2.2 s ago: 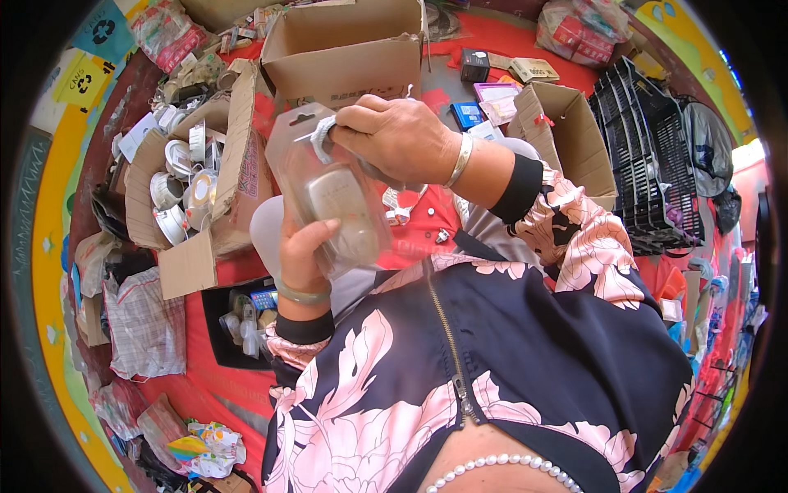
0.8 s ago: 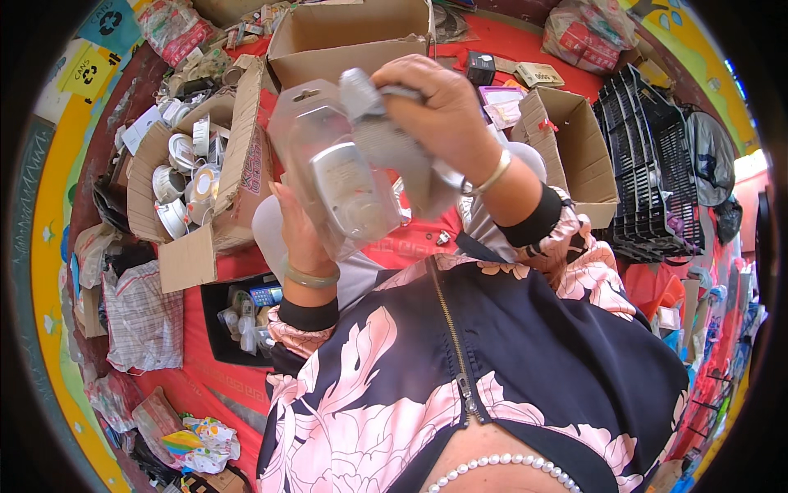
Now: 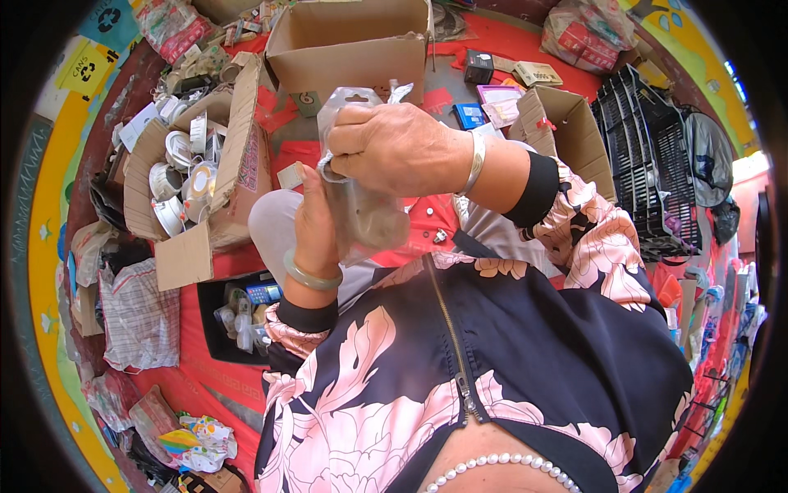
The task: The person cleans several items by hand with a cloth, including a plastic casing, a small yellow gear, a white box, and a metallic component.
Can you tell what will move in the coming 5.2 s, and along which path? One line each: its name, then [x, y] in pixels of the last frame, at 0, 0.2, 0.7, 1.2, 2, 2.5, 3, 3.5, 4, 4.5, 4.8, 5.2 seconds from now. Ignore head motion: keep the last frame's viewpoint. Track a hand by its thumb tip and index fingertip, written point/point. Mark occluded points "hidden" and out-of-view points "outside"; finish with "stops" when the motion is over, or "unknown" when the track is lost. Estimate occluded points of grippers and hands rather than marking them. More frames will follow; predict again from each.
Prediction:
white timer in clear plastic blister pack: [363, 185] [370, 189] [387, 200] [363, 191] [337, 164] [299, 162] [311, 159] [293, 139] [282, 144] [260, 162] [311, 143] [309, 150]
grey cleaning cloth: [339, 166] [347, 180] [383, 216] [330, 168] [328, 195] [420, 132] [327, 133] [338, 186] [315, 188] [396, 171] [346, 186] [352, 167]
left hand: [302, 163]/[353, 148] [309, 161]/[357, 147] [324, 169]/[365, 154] [305, 162]/[340, 140] [279, 157]/[322, 134] [242, 167]/[277, 127] [254, 155]/[288, 119] [249, 150]/[278, 115] [247, 173]/[280, 134] [214, 181]/[229, 141] [271, 151]/[308, 119] [283, 151]/[313, 123]
right hand: [367, 175]/[349, 165] [378, 187]/[362, 178] [384, 200]/[374, 202] [356, 148]/[319, 132] [342, 171]/[317, 171] [423, 107]/[405, 99] [351, 142]/[328, 127] [358, 203]/[344, 187] [342, 204]/[325, 188] [400, 152]/[387, 141] [351, 155]/[333, 133] [357, 130]/[352, 125]

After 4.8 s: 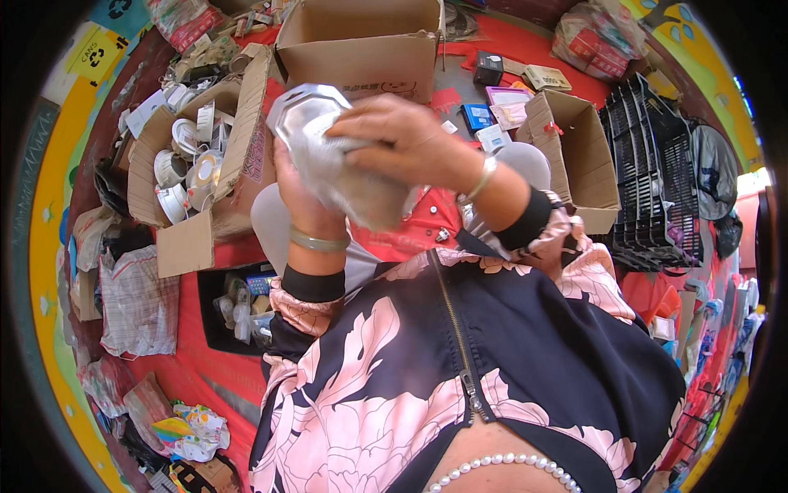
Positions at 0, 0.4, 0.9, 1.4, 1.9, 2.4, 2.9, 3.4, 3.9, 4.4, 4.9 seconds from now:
white timer in clear plastic blister pack: [318, 136] [316, 143] [317, 140] [317, 159] [355, 176] [351, 174] [329, 162] [338, 161] [327, 155] [283, 151] [288, 141]
grey cleaning cloth: [351, 179] [358, 161] [355, 190] [448, 107] [309, 126] [417, 72] [392, 138] [369, 131] [364, 143] [415, 178] [337, 134]
left hand: [277, 142]/[316, 111] [290, 142]/[321, 116] [278, 147]/[317, 119] [265, 157]/[300, 124] [301, 148]/[334, 127] [303, 150]/[340, 126] [299, 163]/[323, 136] [337, 169]/[324, 131] [321, 171]/[305, 133] [263, 164]/[250, 133] [264, 147]/[264, 112]
right hand: [358, 148]/[340, 125] [364, 124]/[360, 119] [355, 157]/[349, 136] [493, 39]/[473, 37] [338, 141]/[331, 130] [453, 27]/[436, 25] [377, 104]/[375, 95] [354, 117]/[354, 103] [350, 124]/[342, 116] [398, 146]/[388, 146] [362, 157]/[352, 142]

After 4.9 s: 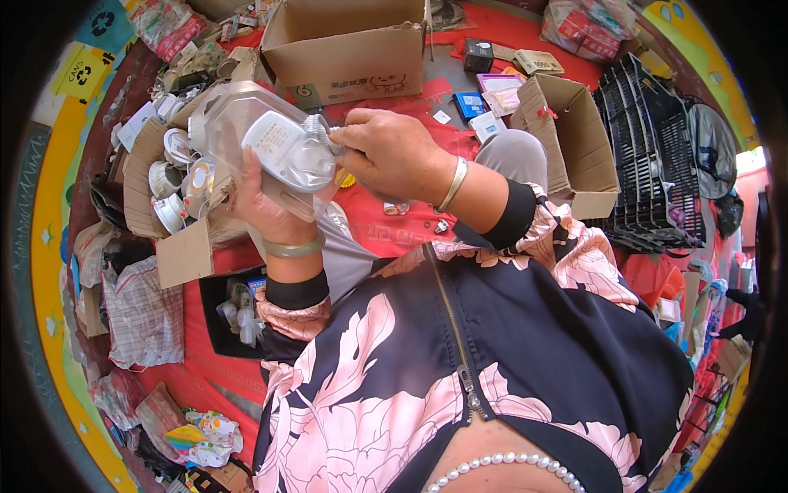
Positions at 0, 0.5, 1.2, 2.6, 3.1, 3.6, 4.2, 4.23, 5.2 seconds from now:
white timer in clear plastic blister pack: [273, 144] [263, 152] [271, 133] [312, 126] [329, 150] [354, 126] [378, 173] [379, 174] [360, 176]
grey cleaning cloth: [323, 133] [417, 167] [312, 163] [398, 196] [424, 70] [337, 171] [421, 47] [400, 45] [419, 65]
left hand: [249, 153]/[247, 118] [232, 159]/[241, 130] [236, 148]/[262, 114] [256, 145]/[301, 105] [274, 148]/[322, 118] [311, 156]/[337, 136] [365, 167]/[387, 150] [371, 170]/[389, 151] [349, 183]/[372, 155]
right hand: [349, 155]/[339, 140] [402, 129]/[387, 128] [330, 190]/[313, 178] [384, 135]/[369, 134] [453, 47]/[434, 29] [352, 174]/[340, 159] [426, 30]/[411, 36] [417, 30]/[402, 37] [440, 17]/[421, 24]

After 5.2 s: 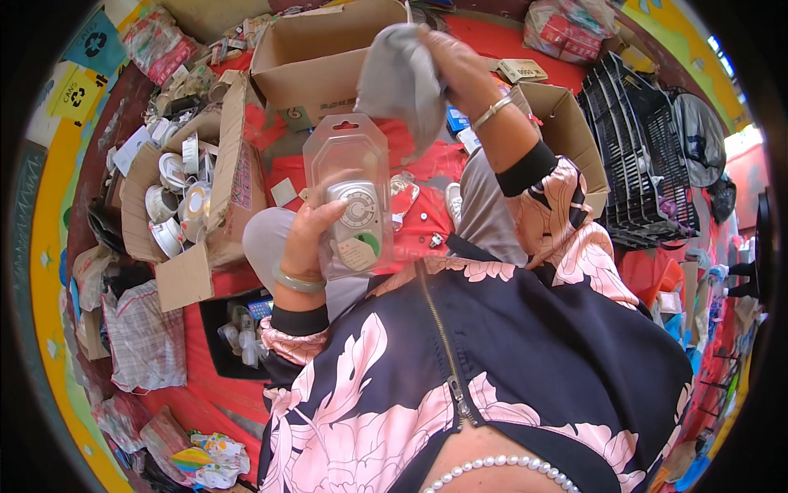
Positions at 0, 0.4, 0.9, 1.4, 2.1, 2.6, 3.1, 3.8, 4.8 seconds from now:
white timer in clear plastic blister pack: [350, 197] [365, 192] [331, 202] [355, 189] [317, 166] [287, 170] [329, 178] [287, 162] [281, 177]
grey cleaning cloth: [401, 84] [358, 122] [425, 85] [373, 125] [311, 140] [327, 207] [315, 123] [338, 205] [308, 133]
left hand: [340, 204]/[360, 176] [349, 193]/[370, 169] [309, 200]/[336, 177] [300, 177]/[352, 159] [286, 167]/[314, 143] [240, 184]/[275, 144] [268, 177]/[309, 142] [228, 183]/[254, 140] [223, 196]/[248, 152]
right hand: [419, 36]/[401, 44] [351, 112]/[350, 102] [446, 43]/[429, 49] [368, 112]/[371, 115] [323, 179]/[317, 171] [371, 200]/[355, 198] [345, 135]/[322, 136] [357, 212]/[337, 203] [340, 160]/[328, 150]

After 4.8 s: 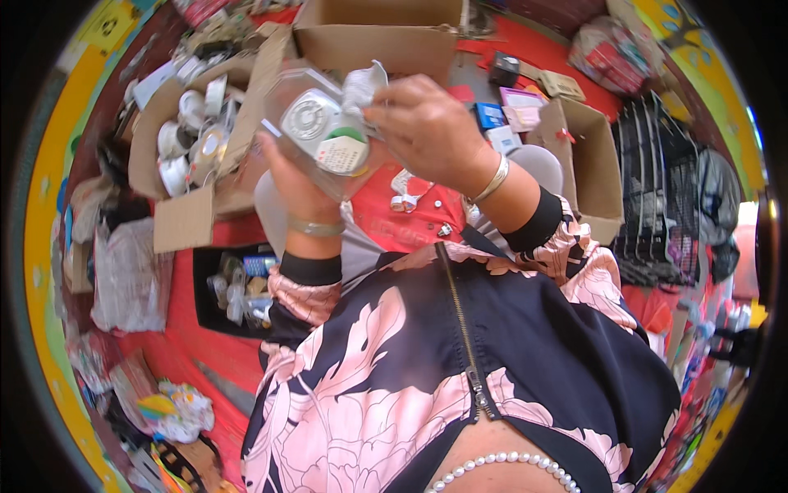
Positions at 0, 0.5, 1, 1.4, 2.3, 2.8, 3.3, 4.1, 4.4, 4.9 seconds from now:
white timer in clear plastic blister pack: [320, 129] [204, 304] [227, 280] [230, 264] [221, 272] stops
grey cleaning cloth: [364, 90] [436, 162] [446, 174] [453, 160] [454, 145] [455, 140] [477, 105] [448, 115] [428, 87] [459, 114]
white square plastic box: [302, 150] [302, 150] [302, 150] [302, 150] [302, 150] [302, 151] [378, 67] [431, 135] [414, 123] [417, 145]
left hand: [256, 134]/[292, 96] [186, 321]/[190, 300] [210, 278]/[225, 278] [213, 256]/[217, 269] [321, 145]/[312, 151] [316, 158]/[296, 157] [349, 78]/[385, 70] [393, 143]/[427, 131] [403, 141]/[399, 123] [419, 189]/[381, 118]
right hand: [391, 125]/[381, 112] [440, 140]/[435, 132] [444, 151]/[443, 146] [452, 140]/[452, 137] [469, 129]/[464, 129] [470, 123]/[463, 127] [508, 90]/[496, 86] [459, 75]/[443, 88] [440, 98]/[431, 75] [490, 77]/[466, 81]

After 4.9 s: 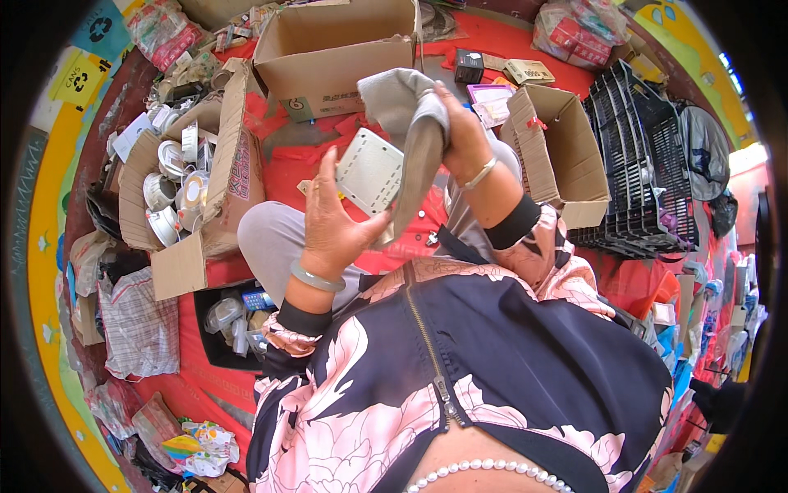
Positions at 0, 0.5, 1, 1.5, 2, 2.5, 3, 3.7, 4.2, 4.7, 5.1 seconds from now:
grey cleaning cloth: [410, 129] [399, 164] [395, 149] [357, 141] [385, 136] [358, 149] [337, 176] [422, 167] [415, 151] [426, 130] [431, 133]
white square plastic box: [371, 171] [377, 176] [370, 193] [389, 203] [380, 196] [385, 206] [293, 196] [231, 346] hidden hidden hidden
left hand: [383, 212]/[332, 151] [401, 217]/[337, 140] [395, 216]/[349, 161] [385, 223]/[370, 163] [395, 225]/[362, 161] [395, 232]/[369, 173] [288, 199]/[303, 176] [223, 345]/[233, 342] [186, 267]/[193, 264] [322, 156]/[311, 151] [347, 183]/[327, 166]
right hand: [433, 85]/[412, 94] [387, 129]/[379, 131] [405, 112]/[385, 127] [370, 142]/[354, 144] [394, 117]/[378, 127] [353, 160]/[352, 156] [346, 201]/[336, 184] [418, 155]/[417, 158] [417, 121]/[412, 129] [439, 109]/[428, 117] [446, 111]/[440, 124]

